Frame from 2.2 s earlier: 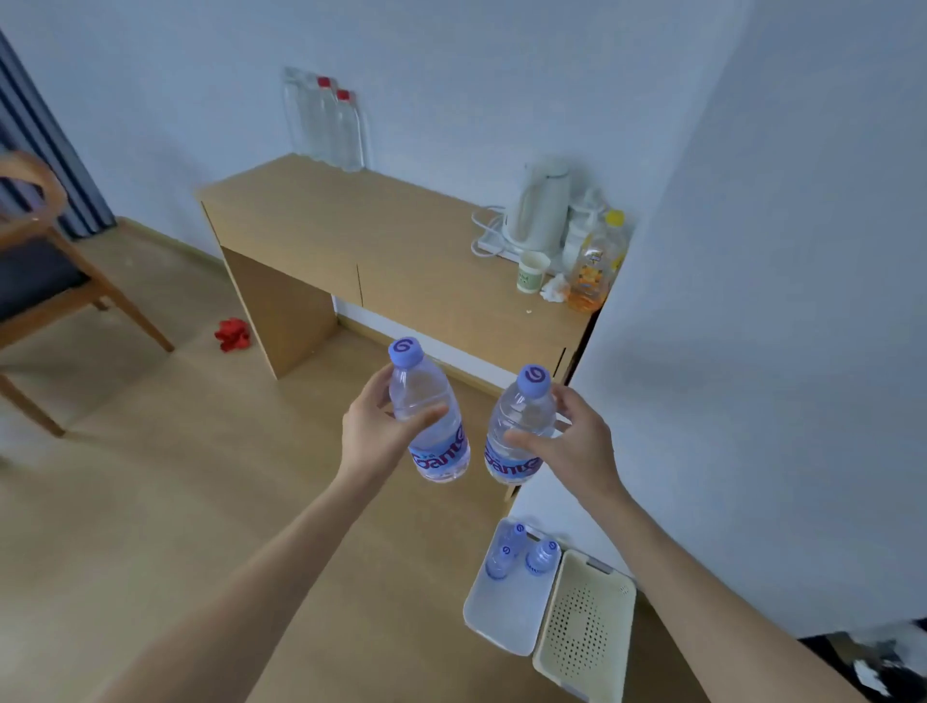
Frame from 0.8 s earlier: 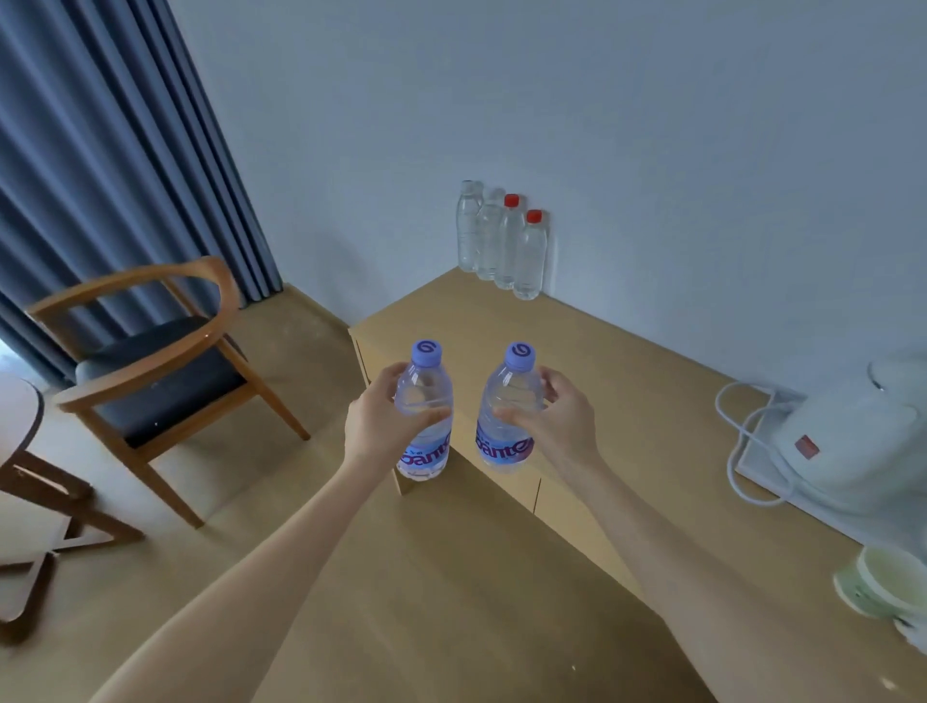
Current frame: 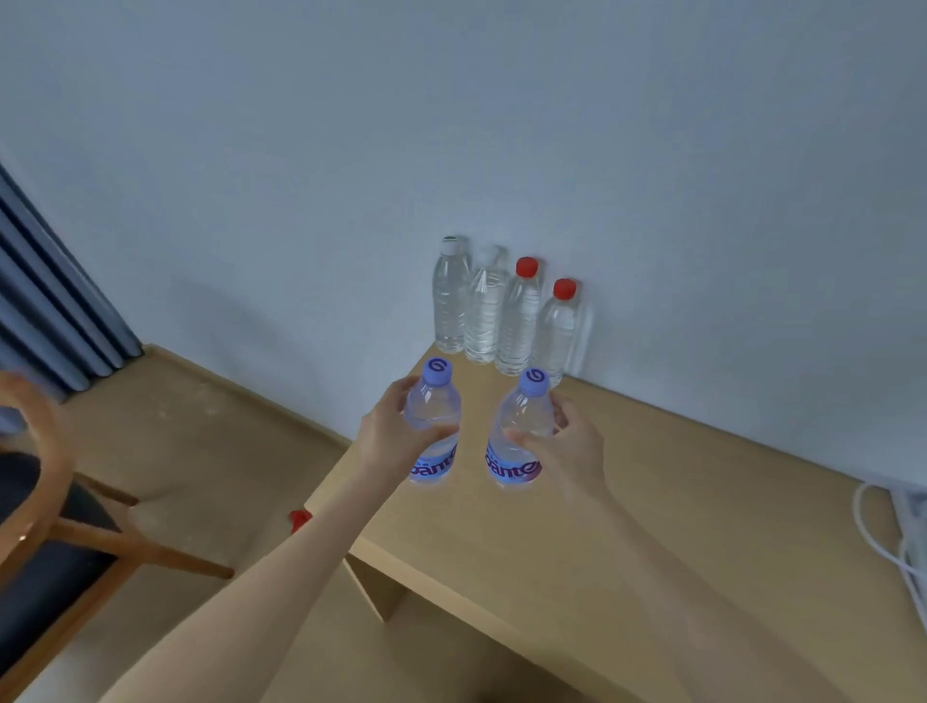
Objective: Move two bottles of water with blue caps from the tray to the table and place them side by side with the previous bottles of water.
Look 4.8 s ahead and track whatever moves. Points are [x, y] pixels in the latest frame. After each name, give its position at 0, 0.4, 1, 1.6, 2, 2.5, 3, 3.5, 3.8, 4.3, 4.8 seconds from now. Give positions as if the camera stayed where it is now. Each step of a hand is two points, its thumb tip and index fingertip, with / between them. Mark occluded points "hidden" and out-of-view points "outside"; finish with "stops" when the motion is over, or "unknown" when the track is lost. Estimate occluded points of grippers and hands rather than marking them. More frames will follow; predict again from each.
blue-capped water bottle: [432, 422] [450, 363] [461, 329] [464, 337] stops
blue-capped water bottle: [520, 429] [502, 363] [502, 336] [504, 350] stops
left hand: [455, 423]/[425, 379] [468, 368]/[446, 334] [476, 336]/[466, 306] [454, 370]/[454, 324] [451, 376]/[456, 341] [443, 373]/[441, 336] [434, 378]/[431, 341] [447, 376]/[454, 353] [453, 377]/[454, 353] [444, 390]/[444, 367] [474, 422]/[476, 395]
right hand: [508, 432]/[534, 400] [488, 373]/[509, 343] [487, 346]/[508, 322] [494, 384]/[519, 351] [486, 388]/[517, 361] [501, 359]/[544, 336] [447, 290]/[468, 266] [452, 297]/[464, 285] [455, 299]/[463, 286] [473, 297]/[484, 272] [499, 309]/[523, 311]

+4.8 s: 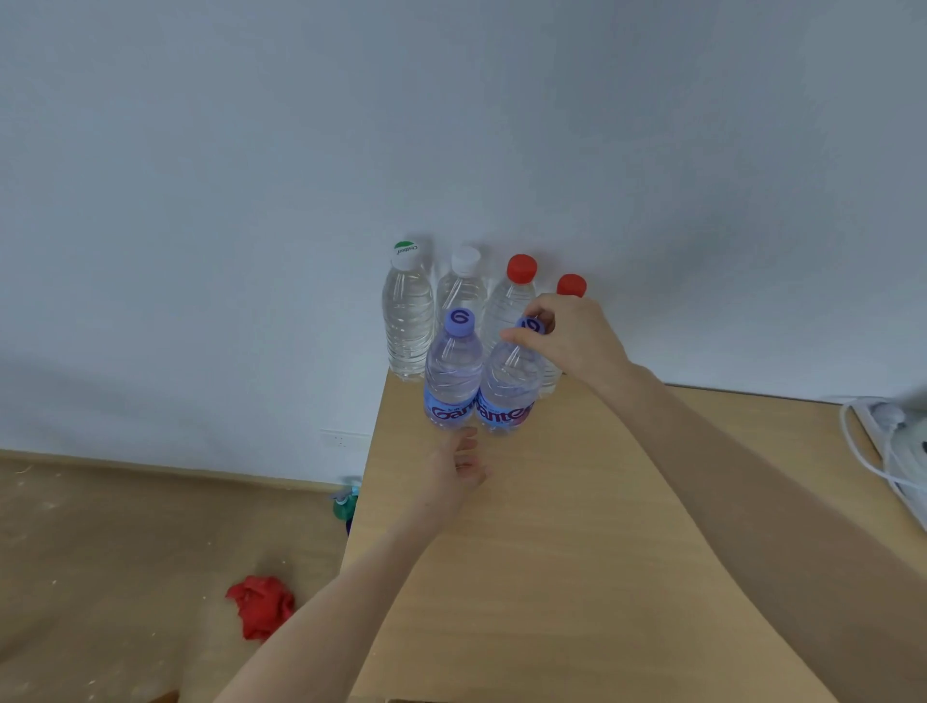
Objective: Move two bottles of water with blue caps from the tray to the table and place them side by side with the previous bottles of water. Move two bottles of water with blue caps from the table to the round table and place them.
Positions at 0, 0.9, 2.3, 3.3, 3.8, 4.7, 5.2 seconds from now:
left hand: [487, 471]/[474, 433] [506, 463]/[488, 433] [434, 430]/[429, 415] [442, 417]/[435, 376] [444, 452]/[427, 410] outside outside
right hand: [503, 335]/[527, 327] [511, 342]/[499, 321] [520, 364]/[529, 308] [496, 430]/[517, 392] [523, 478]/[553, 434] outside outside

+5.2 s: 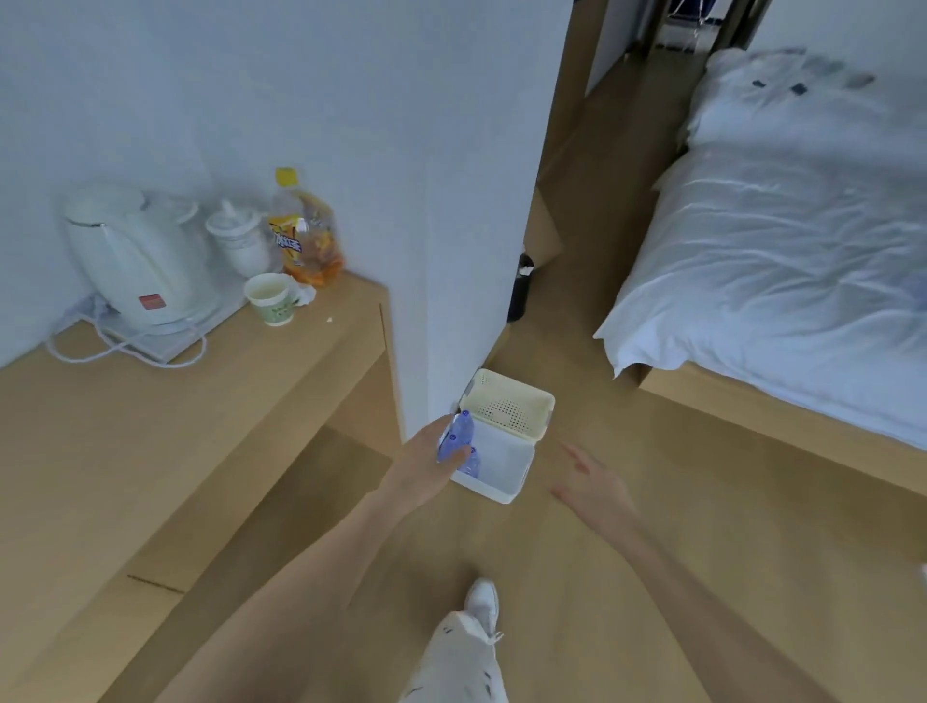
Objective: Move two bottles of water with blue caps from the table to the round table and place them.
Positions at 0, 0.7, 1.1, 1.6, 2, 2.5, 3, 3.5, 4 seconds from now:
blue-capped water bottle: [469, 462] [469, 462] [469, 462] [469, 462] [469, 462] [469, 462] [472, 462] [474, 447] [497, 421]
blue-capped water bottle: [462, 425] [462, 425] [462, 425] [462, 425] [462, 425] [462, 425] [465, 432] [482, 423] [493, 386]
left hand: [468, 444]/[459, 417] [528, 300]/[509, 282] [521, 322]/[488, 319] [555, 379]/[527, 388] [531, 437]/[510, 440] [483, 459]/[460, 458] [478, 459]/[459, 456] [477, 439]/[459, 443] [498, 408]/[477, 416]
right hand: [552, 482]/[564, 439] [572, 310]/[573, 287] [554, 288]/[535, 273] [566, 333]/[541, 322] [535, 393]/[514, 376] [478, 428]/[460, 407] [469, 436]/[457, 425] [487, 428]/[472, 419] [502, 391]/[475, 382]

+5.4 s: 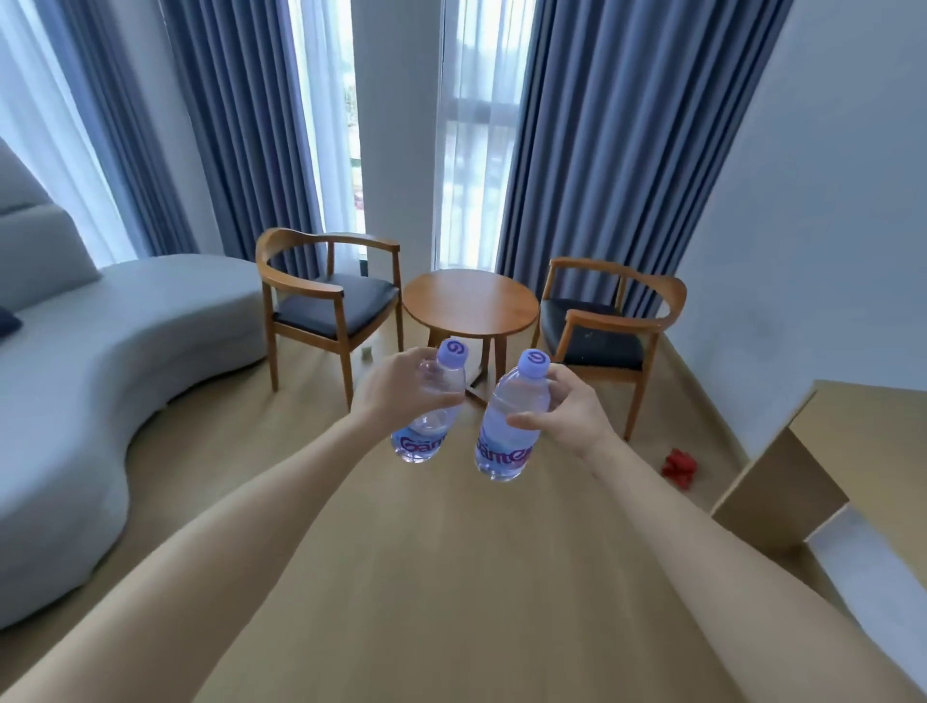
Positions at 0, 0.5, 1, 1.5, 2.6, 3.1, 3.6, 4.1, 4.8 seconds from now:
blue-capped water bottle: [432, 403] [421, 323] [455, 274] [448, 250] [465, 266] stops
blue-capped water bottle: [513, 416] [472, 336] [493, 282] [479, 259] stops
left hand: [468, 393]/[437, 351] [445, 310]/[421, 291] [468, 267]/[453, 257] [457, 249]/[447, 242] [472, 266]/[463, 260] [472, 266]/[462, 256] [466, 256]/[462, 246] stops
right hand: [508, 423]/[522, 378] [465, 337]/[472, 315] [488, 285]/[493, 270] [476, 262]/[484, 253] [478, 272]/[481, 261] [479, 270]/[483, 258] [479, 250]/[483, 248] stops

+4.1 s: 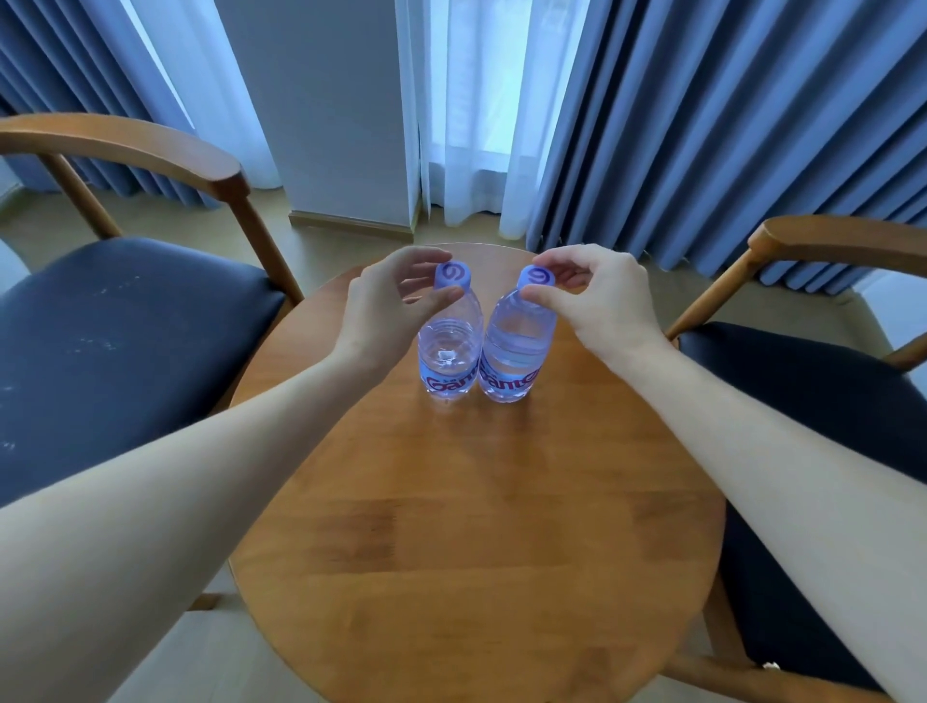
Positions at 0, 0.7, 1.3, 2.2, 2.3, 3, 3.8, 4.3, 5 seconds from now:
left hand: [461, 292]/[451, 256] [461, 291]/[449, 262] [467, 293]/[453, 266] [456, 305]/[445, 264] [454, 305]/[443, 262] [455, 308]/[443, 265] [448, 308]/[443, 269] [452, 324]/[439, 263] [551, 542]/[539, 433]
right hand: [521, 288]/[530, 260] [516, 295]/[534, 271] [525, 300]/[524, 266] [523, 302]/[525, 264] [522, 301]/[522, 266] [520, 307]/[528, 273] [517, 309]/[527, 275] [512, 317]/[528, 263] [588, 546]/[608, 433]

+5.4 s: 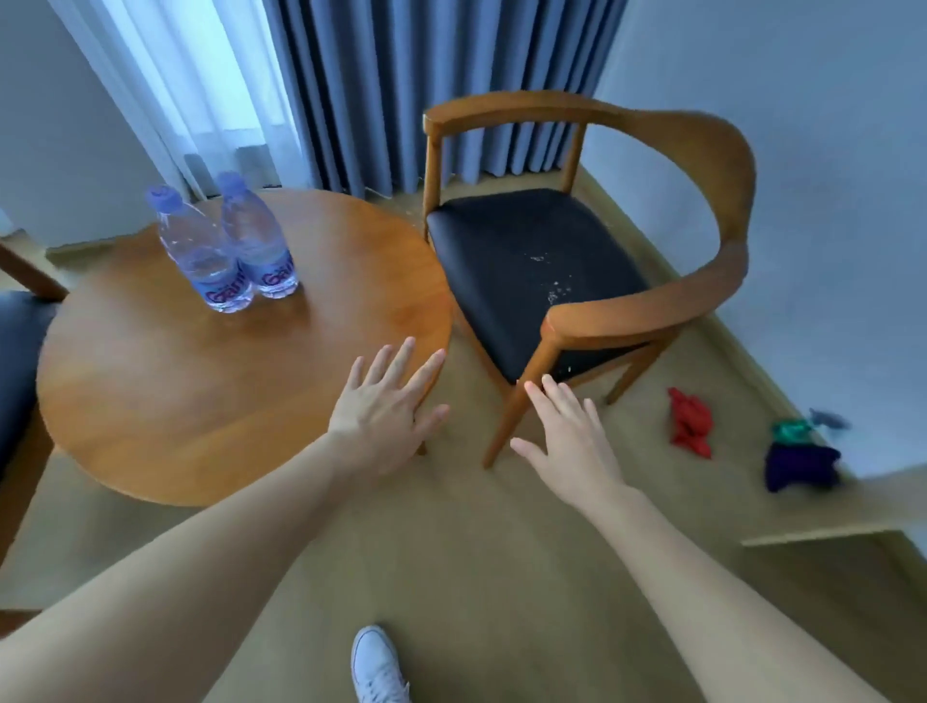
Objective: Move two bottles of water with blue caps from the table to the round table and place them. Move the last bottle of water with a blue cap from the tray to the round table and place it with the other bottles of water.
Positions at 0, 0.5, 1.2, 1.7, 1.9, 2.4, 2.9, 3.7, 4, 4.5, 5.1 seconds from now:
left hand: [447, 402]/[441, 344] outside unknown
right hand: [512, 429]/[531, 370] outside unknown

